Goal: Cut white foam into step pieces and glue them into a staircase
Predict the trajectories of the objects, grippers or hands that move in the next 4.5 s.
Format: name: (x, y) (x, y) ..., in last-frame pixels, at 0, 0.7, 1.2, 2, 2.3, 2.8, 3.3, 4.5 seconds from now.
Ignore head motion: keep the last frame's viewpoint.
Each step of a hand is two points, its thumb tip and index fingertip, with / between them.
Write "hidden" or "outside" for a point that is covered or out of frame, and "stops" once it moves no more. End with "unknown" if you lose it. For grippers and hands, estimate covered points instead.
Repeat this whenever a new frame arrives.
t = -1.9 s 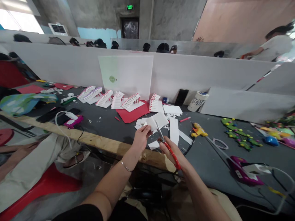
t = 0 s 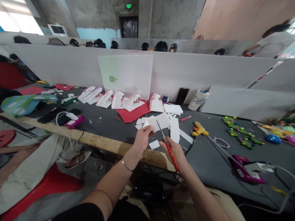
red and yellow handled scissors: (166, 142) (168, 141) (168, 140) (178, 135) (184, 132) (188, 132) (187, 131) (181, 133)
small white foam step piece: (153, 124) (156, 127) (156, 128) (139, 119) hidden hidden hidden (162, 130)
white foam strip piece: (163, 120) (167, 123) (165, 123) (165, 123) (165, 123) (170, 126) (173, 128) (168, 128)
left hand: (155, 126)/(154, 129) (158, 128)/(157, 131) (158, 130)/(157, 133) (139, 122)/(140, 120) (161, 124)/(162, 125) (166, 124)/(167, 125) (171, 129)/(171, 129) (161, 129)/(159, 130)
right hand: (159, 141)/(162, 145) (160, 140)/(163, 145) (161, 138)/(165, 144) (172, 131)/(172, 136) (179, 128)/(177, 132) (183, 125)/(182, 130) (179, 125)/(182, 129) (168, 133)/(175, 129)

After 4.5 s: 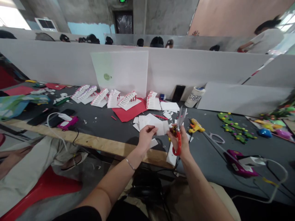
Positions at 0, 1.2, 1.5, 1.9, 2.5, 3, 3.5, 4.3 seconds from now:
small white foam step piece: (159, 129) (160, 131) (159, 132) (159, 132) (165, 132) (165, 132) (163, 133) (156, 129)
white foam strip piece: (165, 127) (162, 130) (162, 131) (162, 131) (165, 132) (164, 132) (163, 133) (157, 127)
left hand: (158, 128)/(156, 128) (161, 141)/(160, 122) (159, 141)/(159, 123) (158, 142)/(159, 125) (151, 128)/(153, 129) (160, 132)/(160, 136) (163, 135)/(161, 140) (156, 129)/(154, 133)
right hand: (166, 132)/(172, 127) (162, 135)/(167, 130) (163, 136)/(166, 132) (164, 135)/(167, 131) (166, 134)/(166, 128) (165, 135)/(165, 127) (164, 136)/(165, 127) (166, 134)/(166, 130)

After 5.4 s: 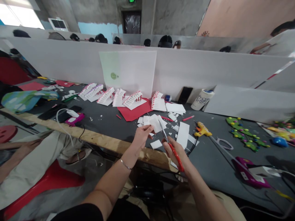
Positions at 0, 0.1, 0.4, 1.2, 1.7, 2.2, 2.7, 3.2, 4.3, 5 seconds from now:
red and yellow handled scissors: (168, 142) (168, 142) (168, 142) (168, 142) (168, 142) (171, 141) (195, 137) (191, 140) (196, 140) (196, 140)
small white foam step piece: (156, 125) (156, 125) (156, 125) (156, 125) (156, 125) (161, 130) (152, 128) (150, 127) (149, 120) (150, 119)
white foam strip piece: (160, 123) (160, 123) (160, 123) (160, 123) (160, 124) (163, 130) (153, 128) (151, 127) hidden (151, 119)
left hand: (155, 127)/(155, 129) (156, 126)/(155, 129) (156, 126)/(155, 129) (156, 126)/(155, 130) (158, 127)/(156, 131) (161, 130)/(160, 134) (153, 129)/(151, 130) (148, 131)/(151, 129) (148, 125)/(147, 119) (152, 122)/(149, 118)
right hand: (162, 142)/(163, 146) (161, 143)/(163, 146) (161, 143)/(162, 145) (161, 142)/(164, 146) (162, 143)/(162, 145) (164, 139)/(166, 146) (188, 139)/(193, 132) (189, 134)/(190, 134) unknown

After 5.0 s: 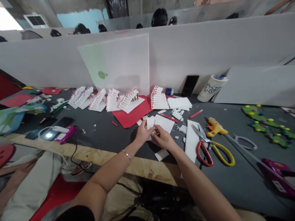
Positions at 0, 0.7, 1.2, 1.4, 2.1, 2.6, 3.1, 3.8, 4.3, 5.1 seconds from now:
small white foam step piece: (150, 123) (141, 124) hidden hidden hidden hidden hidden hidden hidden hidden
small white foam rectangle: (161, 154) (160, 154) (159, 136) (159, 133) (163, 127) (164, 125) (166, 124) (157, 126) (157, 123) hidden
bunch of small white foam pieces: (142, 122) (142, 122) (136, 137) (135, 139) (135, 135) (135, 134) (133, 139) (133, 139) (137, 133) (146, 130)
left hand: (153, 127)/(149, 122) (145, 127)/(141, 127) (140, 129)/(135, 133) (138, 135)/(131, 139) (136, 125)/(138, 128) (141, 120)/(144, 122) (150, 123)/(154, 122) (116, 115)/(116, 108) (143, 147)/(140, 133) (150, 145)/(148, 123)
right hand: (153, 134)/(152, 126) (164, 153)/(160, 151) (160, 136)/(160, 135) (160, 133)/(161, 133) (164, 129)/(164, 128) (165, 127)/(165, 128) (167, 125)/(168, 125) (162, 128)/(161, 125) (160, 125)/(158, 124) (155, 124)/(153, 121)

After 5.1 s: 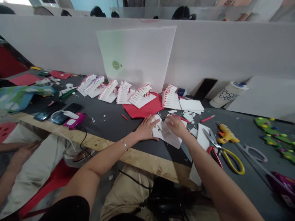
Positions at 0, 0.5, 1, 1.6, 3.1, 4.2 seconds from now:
left hand: (159, 142)/(159, 120) (154, 136)/(159, 125) (155, 133)/(161, 128) (148, 138)/(158, 123) (138, 131)/(137, 126) (184, 137)/(175, 124)
right hand: (166, 122)/(163, 119) (165, 135)/(165, 125) (169, 135)/(166, 130) (164, 129)/(163, 125) (179, 140)/(189, 132) unknown

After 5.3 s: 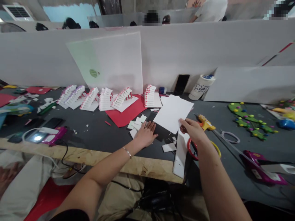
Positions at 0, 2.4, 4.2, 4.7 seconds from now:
large white foam base sheet: (173, 114) (156, 139) (154, 145) (154, 145)
bunch of small white foam pieces: (137, 125) (130, 125) stops
left hand: (157, 134)/(155, 125) (150, 156)/(161, 148) (150, 127)/(149, 128) (152, 131)/(150, 129)
right hand: (178, 119)/(181, 125) (177, 123)/(173, 118) (212, 126)/(214, 135) (200, 126)/(207, 125)

